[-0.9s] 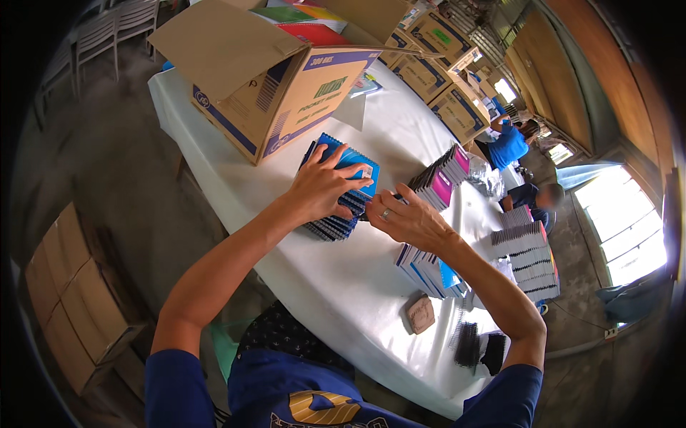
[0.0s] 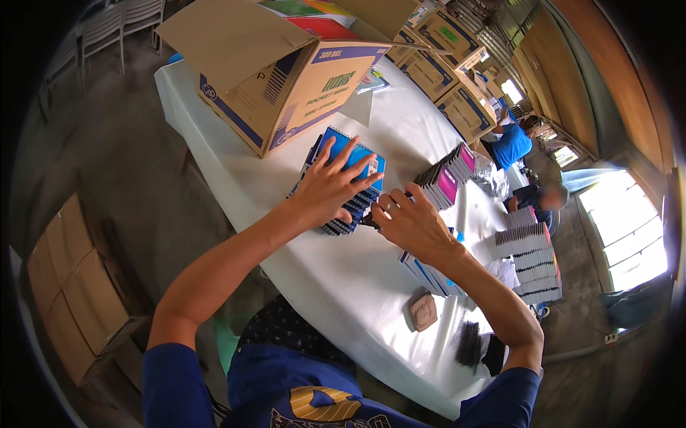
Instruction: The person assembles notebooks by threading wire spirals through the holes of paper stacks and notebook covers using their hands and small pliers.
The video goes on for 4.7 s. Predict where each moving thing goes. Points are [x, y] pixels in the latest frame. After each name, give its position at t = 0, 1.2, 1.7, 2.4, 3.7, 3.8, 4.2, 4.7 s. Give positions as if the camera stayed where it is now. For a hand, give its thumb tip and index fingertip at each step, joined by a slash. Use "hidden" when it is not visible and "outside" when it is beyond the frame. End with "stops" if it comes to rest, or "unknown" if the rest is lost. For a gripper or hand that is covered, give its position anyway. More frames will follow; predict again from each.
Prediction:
small dark-handled pliers: [371, 221] [362, 229] [365, 232] [360, 233] [352, 235] [352, 236] [349, 237] [346, 240]
left hand: [345, 219]/[379, 174] [342, 228]/[380, 185] [341, 231]/[377, 187] [336, 235]/[376, 193] [332, 229]/[370, 195] [334, 233]/[372, 198] [337, 229]/[373, 200] [337, 223]/[371, 202]
right hand: [392, 224]/[386, 214] [385, 232]/[378, 221] [388, 240]/[381, 227] [382, 239]/[371, 224] [368, 248]/[364, 240] [369, 243]/[362, 233] [361, 241]/[354, 234] [361, 249]/[359, 242]

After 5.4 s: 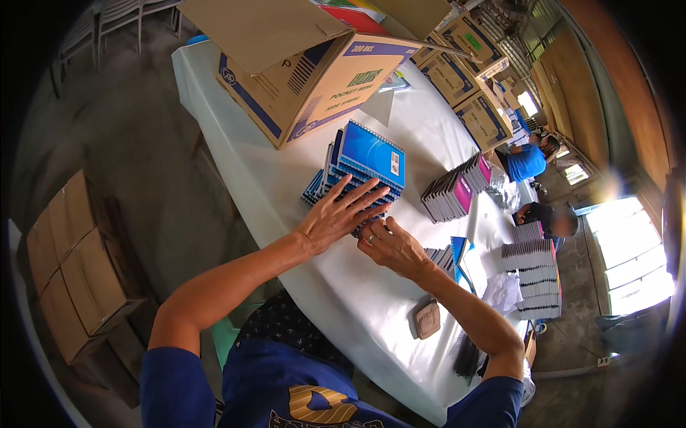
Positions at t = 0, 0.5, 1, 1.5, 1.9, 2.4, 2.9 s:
stack of blue spiral notebooks: [359, 174] [361, 173] [361, 178] [353, 183] [367, 195] [368, 191] [342, 192]
small dark-handled pliers: [359, 242] [359, 242] [378, 288] stops
left hand: [355, 221]/[387, 206] [349, 217]/[384, 203] [325, 229]/[297, 213] [340, 131]/[345, 157] [364, 147]/[369, 172] [354, 152]/[364, 172] [318, 231]/[326, 183]
right hand: [372, 245]/[370, 240] [361, 259]/[368, 248] [376, 122]/[388, 123] [392, 156]/[364, 181] [409, 205]/[367, 199] [411, 209]/[373, 205] [354, 266]/[378, 249]

